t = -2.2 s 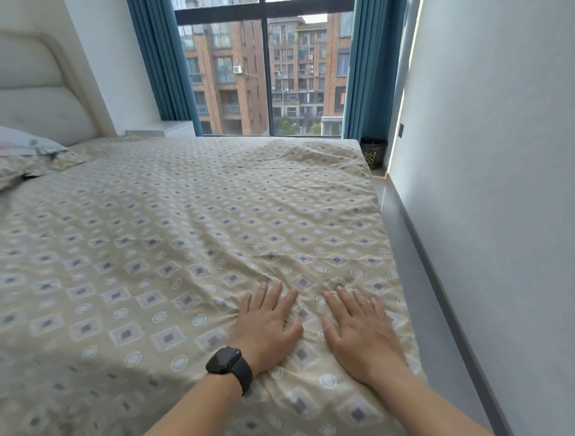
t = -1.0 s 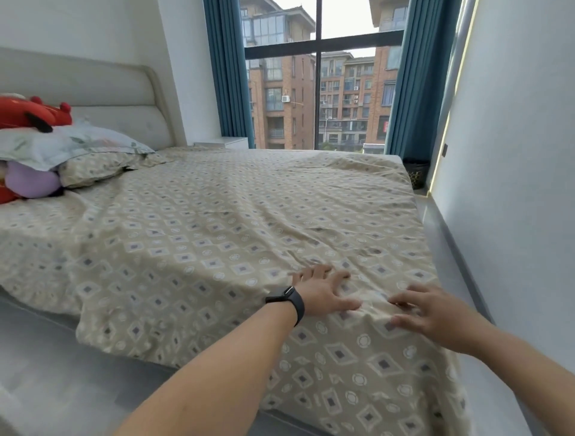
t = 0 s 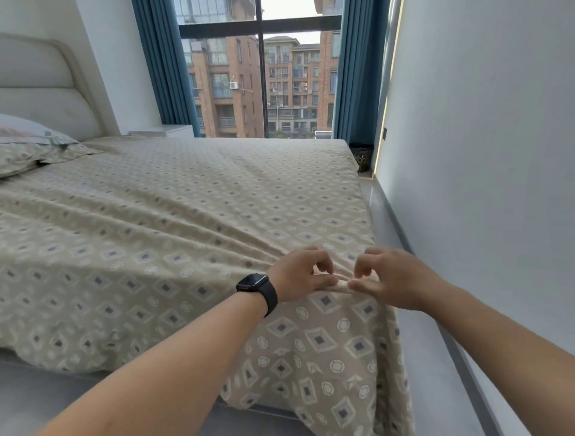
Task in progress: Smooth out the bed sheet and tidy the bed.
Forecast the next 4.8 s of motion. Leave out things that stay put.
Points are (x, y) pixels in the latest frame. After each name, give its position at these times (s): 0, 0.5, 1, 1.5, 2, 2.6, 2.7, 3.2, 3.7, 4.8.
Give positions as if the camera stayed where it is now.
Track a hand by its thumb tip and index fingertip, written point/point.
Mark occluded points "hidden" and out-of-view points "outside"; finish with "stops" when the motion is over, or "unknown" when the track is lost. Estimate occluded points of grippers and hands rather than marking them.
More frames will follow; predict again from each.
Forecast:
beige diamond-patterned bed sheet: (207, 220) (192, 221) (190, 224) (178, 226) (117, 221) (118, 223) (120, 225) (140, 221) (136, 222) (214, 224)
left hand: (338, 278)/(330, 274) (249, 295)/(241, 286) (249, 332)/(241, 325) (165, 309)/(163, 286) (111, 292)/(114, 286) (112, 295)/(110, 289) (91, 287)/(90, 285) (111, 301)/(117, 295) (96, 292)/(103, 301) (237, 278)/(232, 285)
right hand: (347, 281)/(357, 279) (294, 295)/(300, 295) (291, 309)/(291, 315) (243, 312)/(240, 295) (177, 284)/(169, 289) (174, 296)/(171, 300) (155, 292)/(164, 291) (170, 269)/(163, 275) (148, 280)/(161, 275) (267, 285)/(275, 289)

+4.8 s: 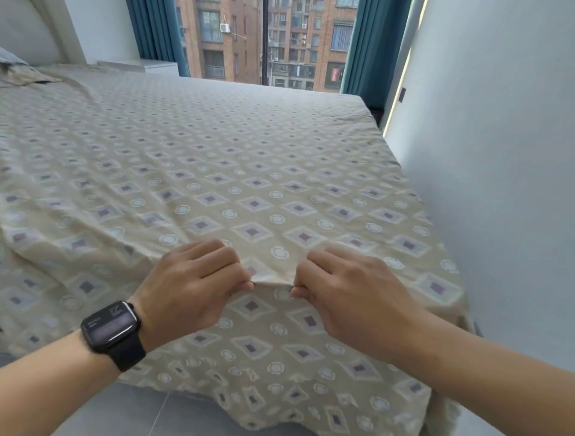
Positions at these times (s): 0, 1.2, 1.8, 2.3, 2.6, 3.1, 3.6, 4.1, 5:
beige diamond-patterned bed sheet: (216, 180) (221, 209) (198, 223) (154, 166) (97, 135) (177, 202) (177, 202) (177, 202) outside
left hand: (251, 268)/(241, 276) (248, 299)/(254, 295) (259, 319)/(257, 322) (2, 147)/(2, 141) outside outside outside outside outside
right hand: (297, 282)/(311, 289) (426, 311)/(418, 320) (291, 259)/(308, 266) (133, 219)/(138, 212) (1, 198)/(4, 186) (0, 108)/(23, 136) outside outside outside

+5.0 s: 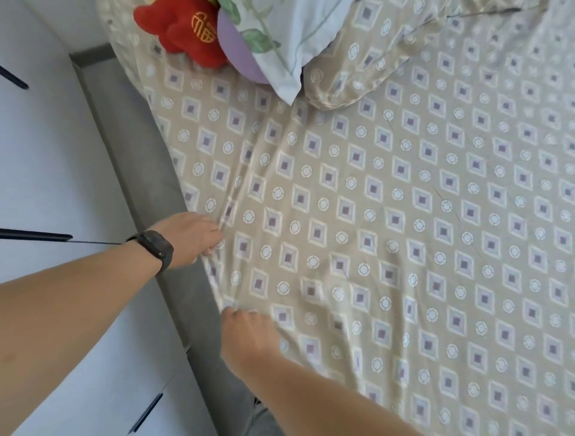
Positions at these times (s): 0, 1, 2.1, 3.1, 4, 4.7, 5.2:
beige diamond-patterned bed sheet: (404, 198) (378, 206) (473, 330) (475, 386) (491, 421) (469, 213) (469, 213)
left hand: (198, 238)/(211, 244) (180, 183)/(171, 190) (269, 409)/(290, 414) outside outside outside unknown
right hand: (239, 331)/(233, 319) (230, 277)/(228, 275) outside outside outside outside unknown

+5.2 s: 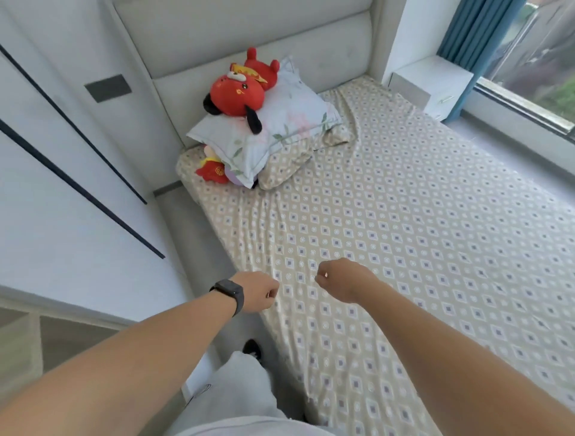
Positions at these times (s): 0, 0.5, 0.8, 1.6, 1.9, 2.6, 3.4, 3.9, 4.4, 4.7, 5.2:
beige diamond-patterned bed sheet: (400, 238) (400, 238) (400, 238) (400, 238) (259, 181) (262, 183) (239, 206) (239, 211) (392, 257) stops
left hand: (269, 296)/(267, 299) (220, 213)/(219, 218) (215, 194)/(213, 199) (201, 181)/(198, 187) (201, 186)/(197, 190) (190, 186)/(191, 188) (183, 172)/(183, 176) (192, 181)/(186, 179) (216, 171)/(211, 170) (275, 171)/(267, 173) (354, 185)/(354, 188)
right hand: (319, 273)/(322, 278) (254, 188)/(257, 198) (254, 170)/(256, 179) (207, 188)/(211, 192) (202, 202)/(210, 205) (204, 201)/(203, 203) (200, 190)/(200, 192) (198, 195)/(200, 193) (245, 155)/(248, 160) (298, 149)/(298, 154) (390, 211)/(390, 213)

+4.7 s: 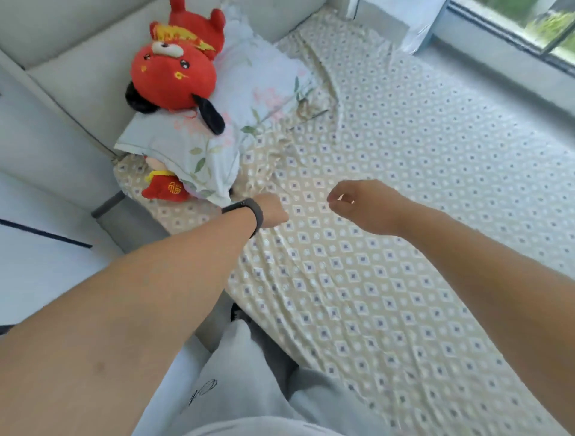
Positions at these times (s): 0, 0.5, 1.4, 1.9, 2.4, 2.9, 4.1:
beige diamond-patterned bed sheet: (413, 247) (413, 247) (413, 247) (303, 232) (295, 233) (282, 229) (298, 231)
left hand: (285, 216)/(275, 223) (445, 264)/(440, 263) (225, 259)/(232, 260) (201, 258)/(203, 255) (202, 261)/(200, 259) (176, 241)/(177, 245) (175, 234)/(176, 239)
right hand: (330, 201)/(327, 202) (542, 333)/(522, 316) (268, 268)/(272, 271) (229, 284)/(228, 283) (223, 292)/(220, 294) (210, 267)/(205, 267) (227, 281)/(215, 261)

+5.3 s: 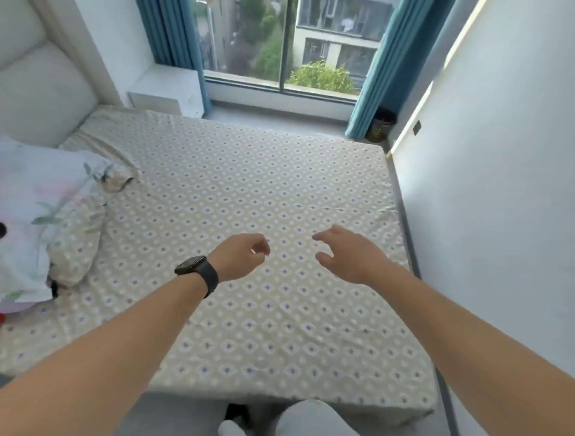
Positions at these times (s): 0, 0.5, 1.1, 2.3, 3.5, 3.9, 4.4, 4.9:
left hand: (263, 253)/(269, 253) (470, 265)/(475, 269) (535, 259)/(536, 263) (455, 207)/(450, 207) (419, 141)/(416, 143) (418, 133)/(416, 135) (408, 97)/(407, 96) (384, 54)/(384, 55)
right hand: (317, 251)/(313, 233) (537, 282)/(518, 266) outside/(573, 251) (441, 198)/(422, 197) (412, 118)/(403, 124) (413, 105)/(405, 112) (397, 74)/(391, 81) (372, 33)/(366, 38)

